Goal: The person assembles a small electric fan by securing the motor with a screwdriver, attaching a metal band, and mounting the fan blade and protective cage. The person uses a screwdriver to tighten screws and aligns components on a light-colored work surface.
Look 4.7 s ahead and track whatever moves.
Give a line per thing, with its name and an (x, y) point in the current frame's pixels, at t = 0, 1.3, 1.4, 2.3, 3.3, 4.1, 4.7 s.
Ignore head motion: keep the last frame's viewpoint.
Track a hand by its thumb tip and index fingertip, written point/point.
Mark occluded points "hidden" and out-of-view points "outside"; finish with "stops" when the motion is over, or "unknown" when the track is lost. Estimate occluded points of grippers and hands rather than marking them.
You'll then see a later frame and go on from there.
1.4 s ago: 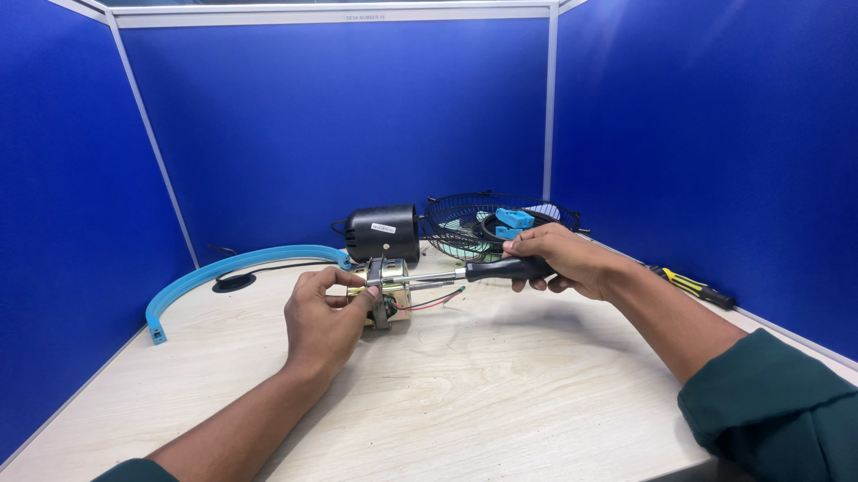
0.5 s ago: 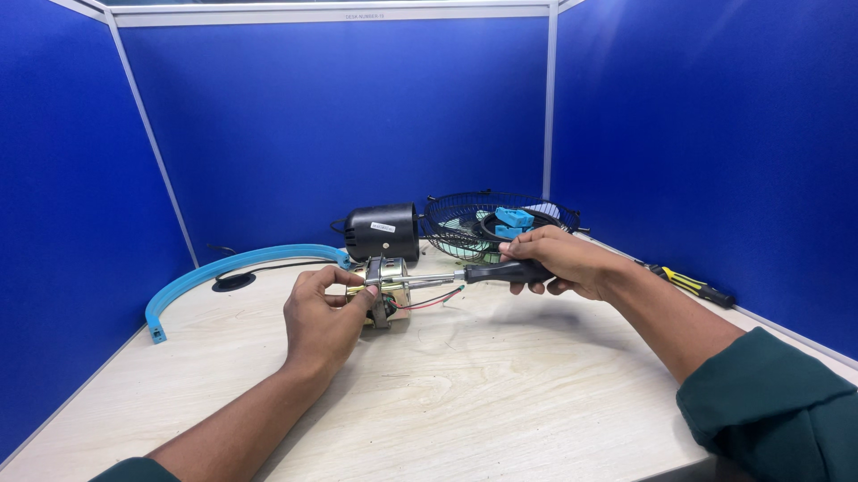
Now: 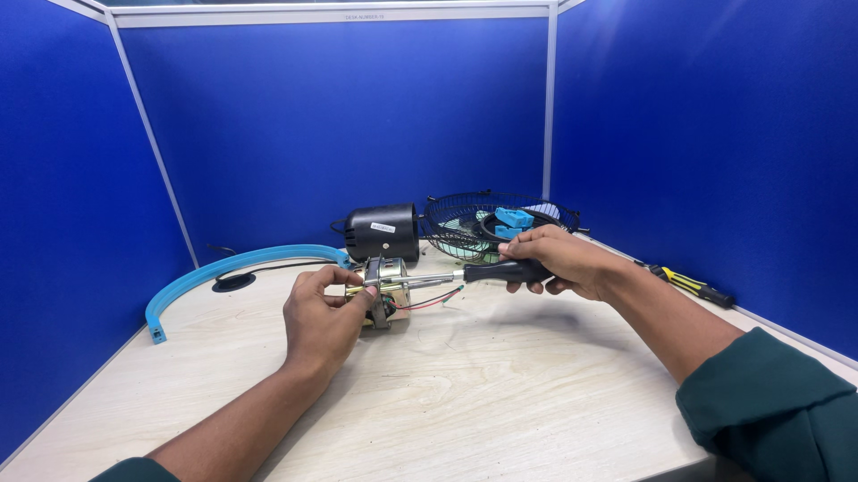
black-handled screwdriver: (484, 273) (483, 272) (483, 272) (480, 269) (471, 265) (474, 261) (498, 236)
right hand: (505, 249)/(507, 269) (504, 244)/(506, 267) (501, 248)/(506, 267) (500, 248)/(506, 270) (499, 261)/(495, 257) (501, 233)/(508, 255) (512, 229)/(516, 243)

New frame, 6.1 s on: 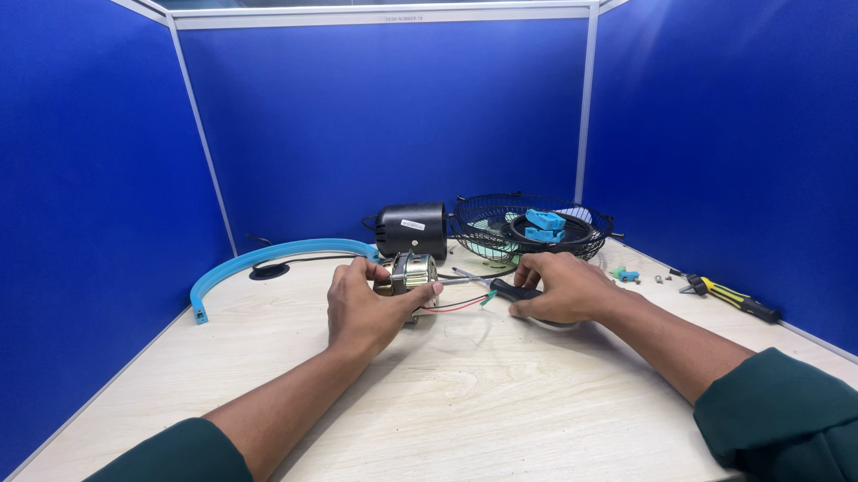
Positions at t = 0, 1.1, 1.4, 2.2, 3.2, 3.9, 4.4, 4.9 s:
metal fan motor with wires: (412, 280) (408, 285) (408, 286) (408, 288) (410, 285) (429, 281) (431, 291) (438, 297)
left hand: (439, 289)/(388, 288) (413, 293)/(379, 284) (412, 294)/(387, 290) (411, 298)/(394, 298) (420, 296)/(392, 295) (412, 263)/(421, 293) (409, 258)/(427, 290) (421, 264)/(405, 317)
right hand: (518, 314)/(524, 288) (477, 309)/(482, 284) (448, 301)/(450, 296) (443, 300)/(456, 310) (452, 314)/(478, 330) (434, 315)/(451, 250) (441, 314)/(444, 250) (448, 317)/(446, 258)

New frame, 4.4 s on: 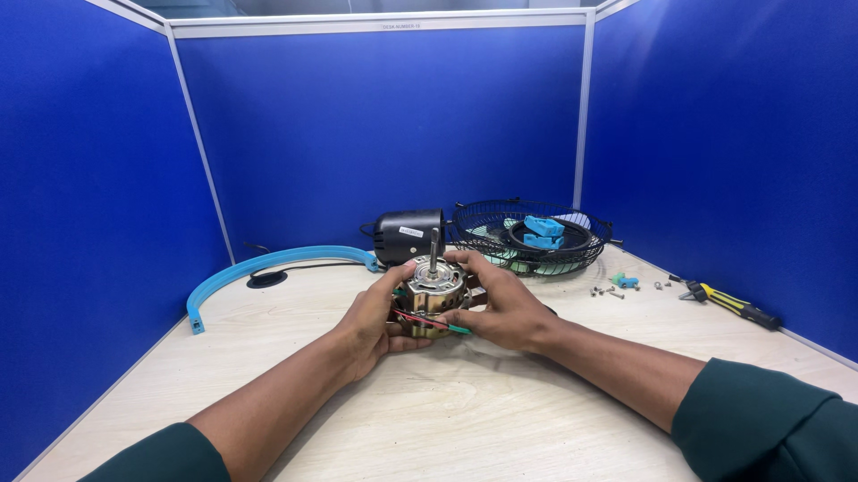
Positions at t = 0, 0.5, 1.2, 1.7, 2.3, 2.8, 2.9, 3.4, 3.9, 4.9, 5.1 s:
metal fan motor with wires: (432, 297) (437, 305) (433, 308) (437, 312) (436, 310) (422, 318) stops
blue plastic clamp block: (542, 241) (542, 241) (542, 241) (542, 241) (542, 241) (539, 242) (538, 241) (531, 231) (433, 218) (313, 263) (281, 269)
blue plastic clamp cover: (544, 225) (544, 225) (544, 225) (544, 225) (544, 225) (537, 226) (535, 225) (529, 214) (429, 198) (334, 230) (358, 228)
left hand: (410, 265)/(427, 296) (421, 271)/(406, 324) (411, 268)/(414, 317) (409, 279)/(411, 309) (401, 275)/(407, 306) (394, 276)/(403, 298) (393, 276)/(401, 298) (385, 272)/(395, 295) (380, 259)/(375, 262) (350, 276)/(315, 246) (306, 283)/(291, 262)
right hand: (441, 321)/(444, 257) (448, 324)/(447, 265) (444, 321)/(447, 270) (499, 261)/(502, 238) (559, 242)/(564, 224) (536, 236)/(557, 218) (533, 240)/(554, 219) (529, 230)/(547, 215) (436, 209)/(445, 204) (337, 245)/(359, 238) (360, 240)/(379, 236)

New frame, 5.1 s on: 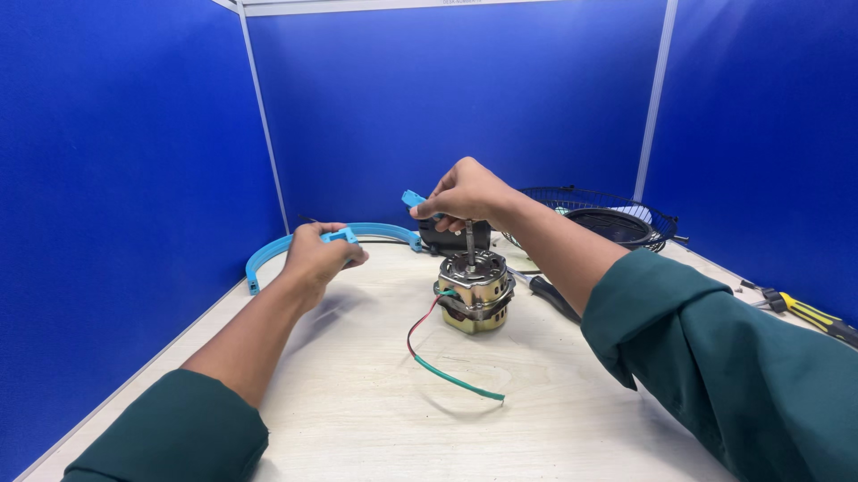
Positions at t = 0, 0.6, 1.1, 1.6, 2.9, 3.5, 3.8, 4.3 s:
blue plastic clamp block: (341, 237) (321, 274) (310, 283) stops
blue plastic clamp cover: (416, 201) (437, 226) (410, 217) (403, 232) (360, 266) (349, 266) stops
round black plastic cover: (607, 228) (607, 228) (607, 228) (607, 228) (600, 223) (591, 216) (580, 192) (497, 180)
left hand: (361, 254)/(349, 233) (332, 293)/(316, 273) (414, 253)/(369, 210) (408, 244)/(385, 223) (360, 288)/(340, 265) (354, 289)/(336, 263) (352, 289)/(335, 261) (381, 253)/(372, 225)
right hand: (416, 215)/(434, 212) (449, 229)/(450, 230) (421, 223)/(427, 217) (415, 227)/(419, 224) (569, 242)/(575, 231) (577, 228)/(577, 214) (569, 211)/(569, 196) (509, 199)/(504, 179)

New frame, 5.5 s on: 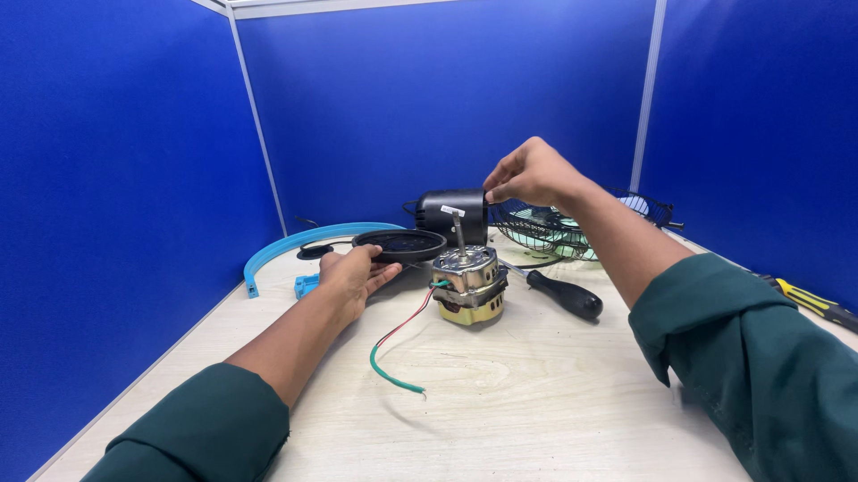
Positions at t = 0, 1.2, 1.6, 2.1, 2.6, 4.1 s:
round black plastic cover: (399, 245) (401, 265) (402, 265) (409, 270) stops
black wire fan cage: (574, 220) (582, 220) (578, 218) (581, 207) (543, 176) (456, 254)
left hand: (374, 249)/(381, 255) (384, 269)/(371, 280) (380, 273)/(373, 280) (376, 257)/(366, 258) (407, 261)/(400, 268) (342, 211)/(389, 227)
right hand: (492, 199)/(487, 188) (531, 245)/(536, 231) (534, 231)/(530, 218) (561, 214)/(547, 206) (551, 212)/(539, 205) (587, 145)/(595, 118)

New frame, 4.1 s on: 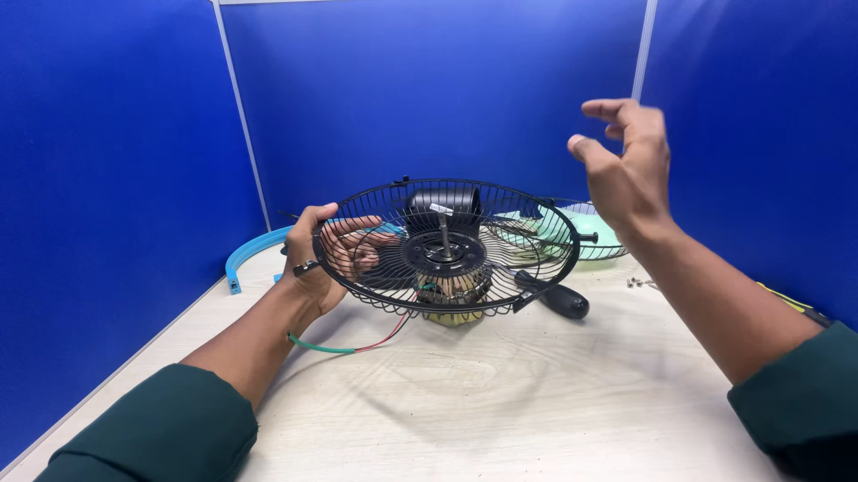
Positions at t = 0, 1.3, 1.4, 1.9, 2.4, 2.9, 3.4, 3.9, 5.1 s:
black wire fan cage: (445, 249) (461, 254) stops
left hand: (331, 204)/(379, 221) (347, 216)/(412, 244) (342, 211)/(415, 243) (344, 209)/(420, 243) stops
right hand: (579, 141)/(588, 114) (583, 217)/(543, 218) (588, 223)/(546, 220) (597, 231)/(548, 230) (600, 235)/(545, 229) (598, 235)/(547, 230) (602, 234)/(546, 230) (630, 189)/(613, 205) (595, 271)/(598, 278)

